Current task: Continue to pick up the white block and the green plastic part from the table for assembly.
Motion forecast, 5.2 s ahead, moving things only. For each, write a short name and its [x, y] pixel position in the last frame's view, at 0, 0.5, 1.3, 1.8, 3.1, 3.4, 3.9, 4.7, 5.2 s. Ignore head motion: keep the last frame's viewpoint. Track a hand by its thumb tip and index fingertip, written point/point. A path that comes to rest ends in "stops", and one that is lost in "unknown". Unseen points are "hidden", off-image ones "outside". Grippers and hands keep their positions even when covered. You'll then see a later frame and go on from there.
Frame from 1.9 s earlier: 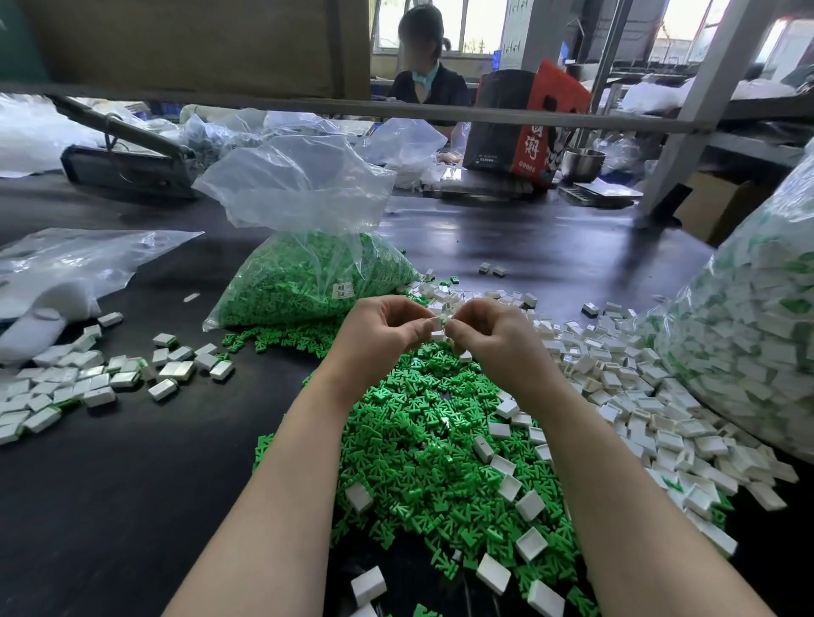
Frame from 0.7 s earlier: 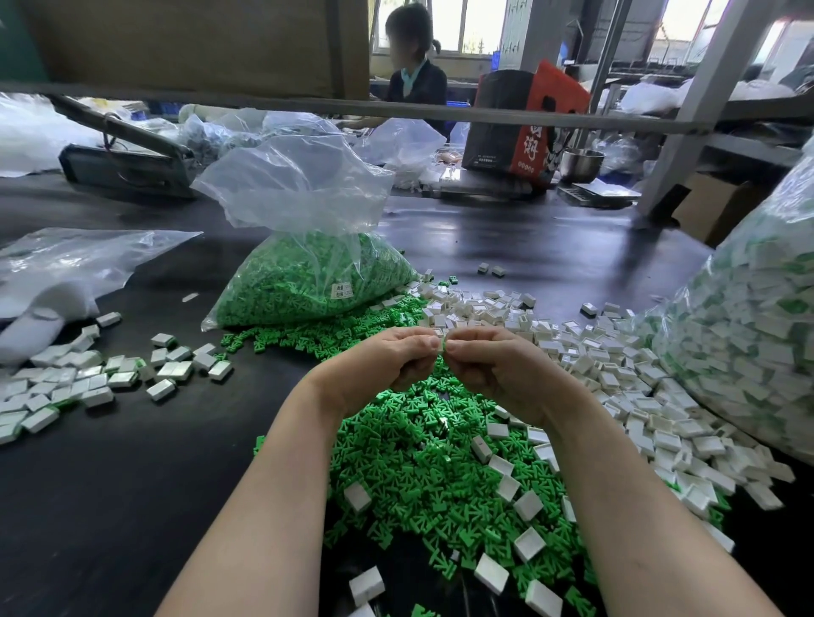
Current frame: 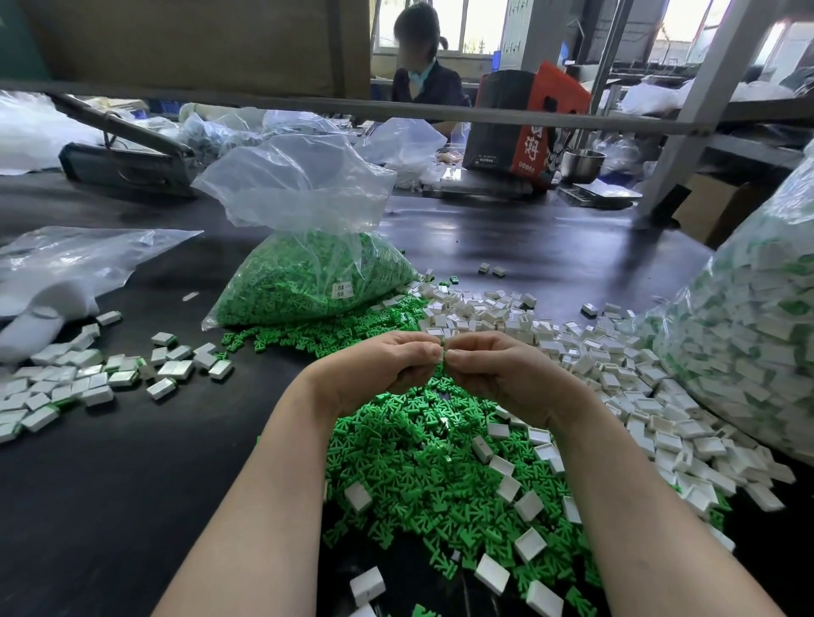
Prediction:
small white plastic block: [441, 350] [443, 331] [439, 351] [438, 364] [441, 325] [454, 324] [455, 326] [448, 318] [437, 329]
small green plastic clip: [444, 347] [446, 331] [441, 350] [442, 362] [446, 323] [457, 324] [458, 327] [452, 315] [437, 326]
left hand: [437, 353]/[428, 366] [441, 332]/[454, 349] [434, 355]/[422, 367] [442, 365]/[420, 378] [443, 329]/[442, 322] [454, 328]/[456, 320] [450, 331]/[456, 321] [451, 326]/[450, 317] [438, 336]/[436, 326]
right hand: [443, 364]/[427, 365] [446, 337]/[447, 346] [442, 360]/[440, 369] [441, 370]/[436, 377] [462, 306]/[447, 354] [461, 296]/[436, 353] [461, 304]/[443, 347] [458, 301]/[435, 342] [441, 330]/[440, 333]

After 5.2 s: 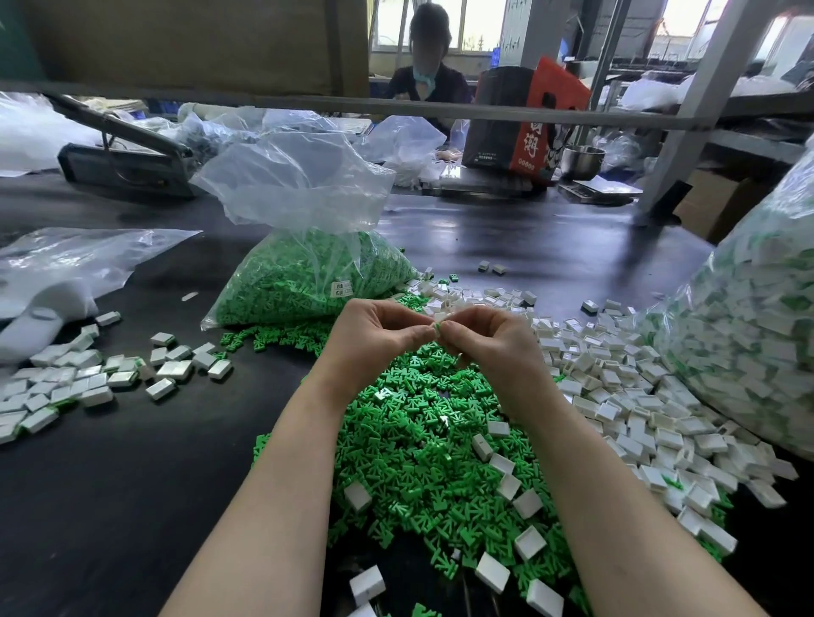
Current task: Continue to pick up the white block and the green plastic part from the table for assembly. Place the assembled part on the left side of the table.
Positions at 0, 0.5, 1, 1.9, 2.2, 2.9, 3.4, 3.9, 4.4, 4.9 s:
small white plastic block: [435, 327] [442, 332] [269, 339] [229, 360] stops
small green plastic clip: [436, 324] [348, 332] [273, 339] hidden hidden hidden hidden hidden hidden hidden
small white plastic block: hidden hidden [464, 353] [464, 355] [448, 322] [437, 315] [438, 314] [436, 311] [446, 309] [441, 313]
small green plastic clip: hidden hidden hidden hidden hidden hidden hidden [473, 307] [452, 300] [447, 309]
left hand: [437, 334]/[435, 324] [440, 341]/[444, 338] [273, 336]/[265, 336] [424, 335]/[428, 337] [451, 331]/[451, 321] [453, 323]/[446, 308] [462, 326]/[443, 311] [433, 317]/[430, 307] [447, 320]/[445, 307] [443, 320]/[440, 307]
right hand: [440, 328]/[439, 331] [442, 341]/[444, 348] [485, 327]/[490, 332] [461, 347]/[461, 335] [447, 333]/[454, 316] [433, 374]/[438, 358] [447, 366]/[446, 358] [477, 306]/[474, 298] [456, 300]/[457, 287] [450, 312]/[453, 308]

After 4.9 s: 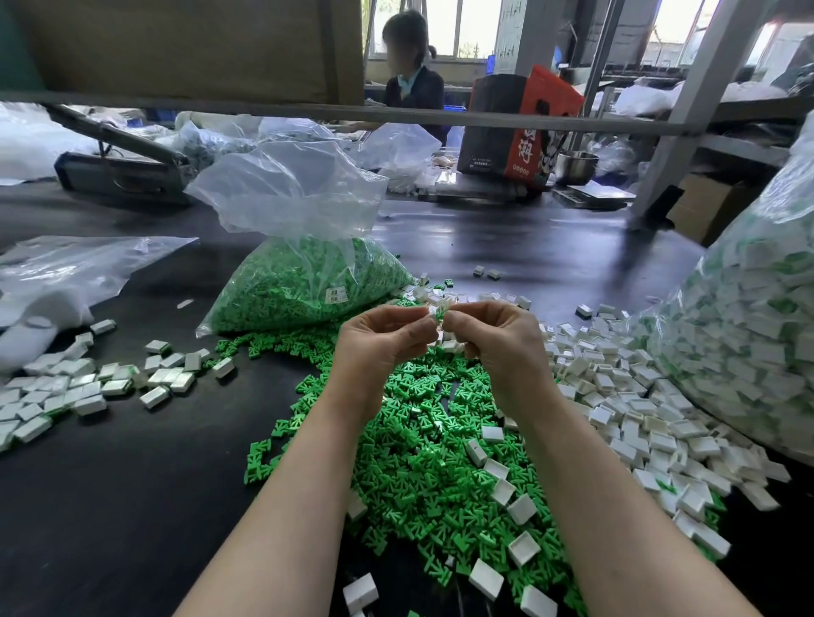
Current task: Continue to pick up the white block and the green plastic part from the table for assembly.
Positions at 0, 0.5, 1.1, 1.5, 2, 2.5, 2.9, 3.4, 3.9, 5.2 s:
small white plastic block: [434, 319] [437, 328] [437, 344] [438, 354] [437, 365] [440, 367] [436, 357] [442, 351] [437, 350] [444, 341]
small green plastic clip: [440, 314] [440, 328] [440, 345] [440, 353] [439, 354] [438, 356] [437, 357] [443, 353] [439, 352] [448, 339]
left hand: [436, 325]/[433, 312] [435, 329]/[436, 322] [435, 344]/[428, 372] [439, 354]/[420, 375] [441, 366]/[418, 384] [442, 367]/[420, 386] [435, 354]/[409, 375] [439, 349]/[420, 373] [435, 356]/[437, 364] [443, 346]/[445, 339]
right hand: [444, 317]/[447, 314] [443, 329]/[444, 352] [437, 343]/[450, 368] [438, 354]/[446, 371] [434, 365]/[442, 379] [436, 365]/[449, 382] [436, 358]/[449, 375] [437, 355]/[457, 371] [441, 346]/[451, 371] [448, 331]/[430, 359]

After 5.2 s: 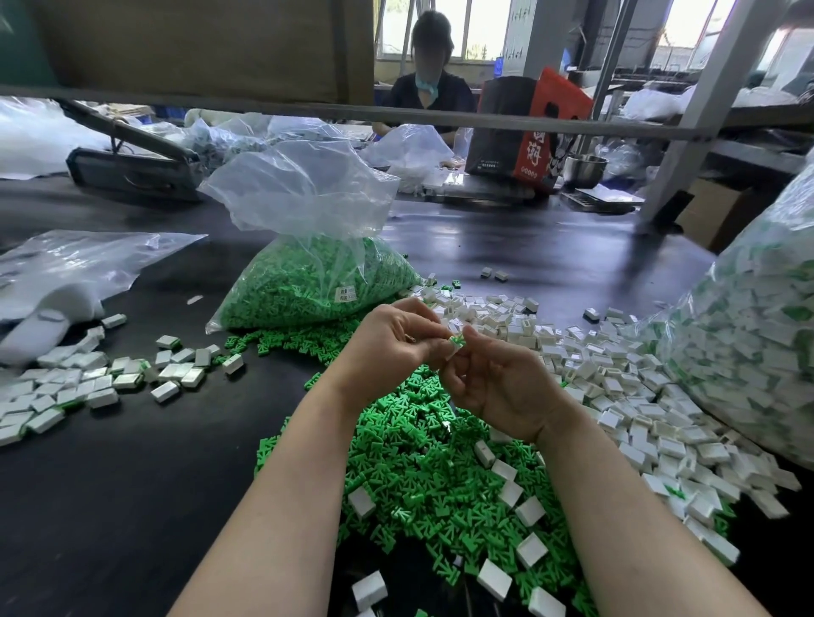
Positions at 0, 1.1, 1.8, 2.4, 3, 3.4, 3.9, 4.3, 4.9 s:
small white plastic block: [454, 341] [448, 327] [445, 324] [448, 326] [448, 335] [443, 327] [447, 339] [447, 352] [447, 355]
small green plastic clip: [458, 340] [449, 315] [446, 323] [448, 324] [449, 331] [449, 338] [450, 346] hidden hidden
left hand: [453, 346]/[455, 339] [456, 336]/[440, 325] [445, 330]/[443, 319] [447, 334]/[442, 327] [446, 340]/[446, 330] [439, 329]/[439, 344] [445, 341]/[439, 366] [444, 354]/[431, 375] [444, 354]/[426, 378]
right hand: [458, 332]/[440, 359] [456, 306]/[452, 327] [454, 319]/[450, 333] [453, 321]/[453, 336] [451, 329]/[457, 342] [447, 328]/[452, 354] [448, 343]/[457, 368] [445, 354]/[448, 375] [443, 358]/[442, 377]

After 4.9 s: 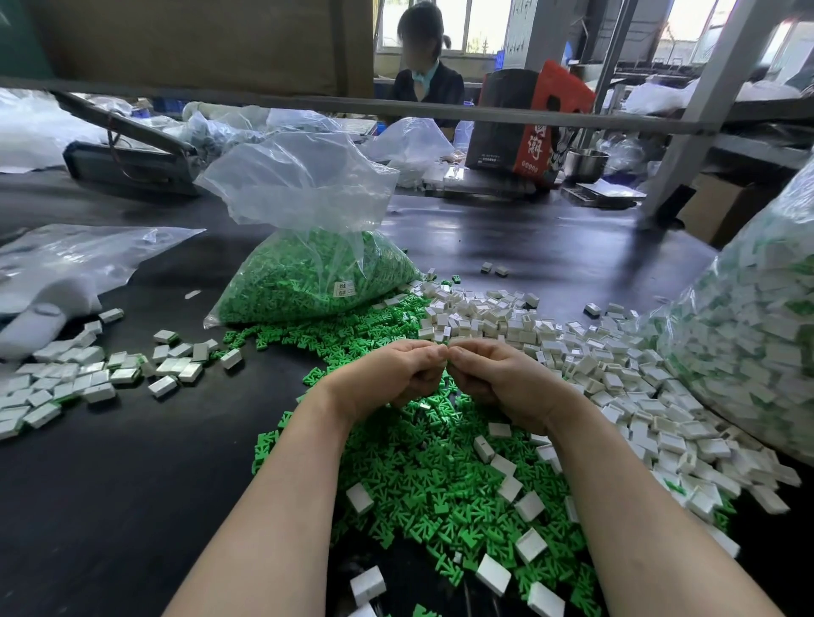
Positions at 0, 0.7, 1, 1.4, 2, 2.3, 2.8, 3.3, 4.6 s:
small white plastic block: [446, 350] [447, 334] [455, 333] [451, 341] [449, 340] [451, 339] [447, 337] [449, 338] [457, 334]
left hand: [444, 349]/[425, 373] [439, 327]/[432, 361] [449, 331]/[443, 360] [446, 337]/[434, 366] [446, 336]/[437, 365] [448, 335]/[435, 364] [444, 336]/[443, 365] [443, 344]/[447, 337] [451, 337]/[461, 331]
right hand: [442, 353]/[442, 373] [447, 337]/[456, 362] [453, 337]/[441, 350] [447, 345]/[437, 359] [446, 344]/[429, 352] [448, 347]/[433, 356] [445, 343]/[445, 363] [454, 326]/[460, 366] [464, 326]/[438, 345]

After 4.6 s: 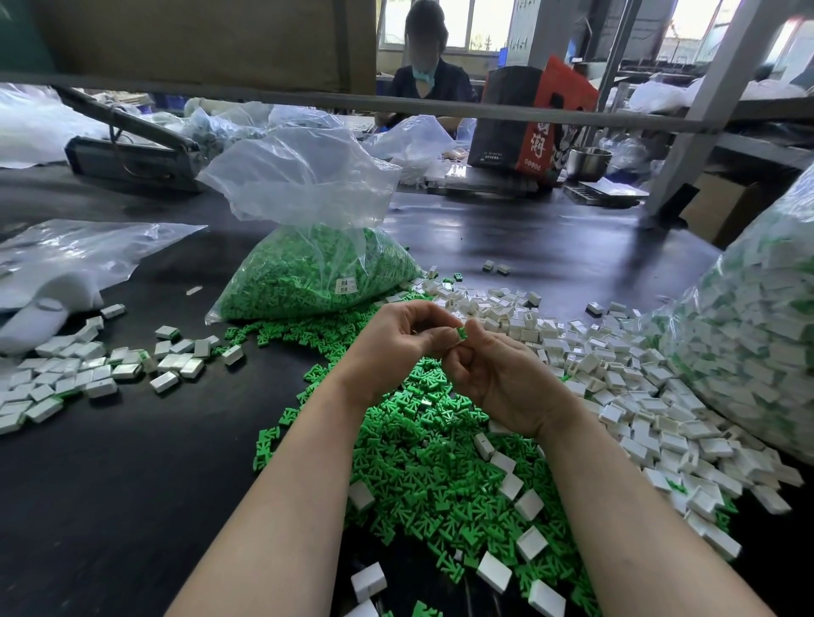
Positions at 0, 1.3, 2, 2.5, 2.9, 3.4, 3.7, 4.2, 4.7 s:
left hand: [453, 335]/[463, 329] [466, 326]/[474, 333] [465, 332]/[480, 334] [466, 333]/[480, 337] [466, 333]/[479, 338] [461, 327]/[474, 331] [455, 318]/[475, 307] [454, 323]/[463, 344] [455, 333]/[458, 331]
right hand: [466, 324]/[440, 342] [460, 324]/[429, 318] [458, 326]/[432, 318] [457, 325]/[426, 321] [454, 324]/[427, 320] [466, 313]/[432, 318] [467, 315]/[449, 330] [456, 324]/[453, 349] [477, 297]/[465, 347]

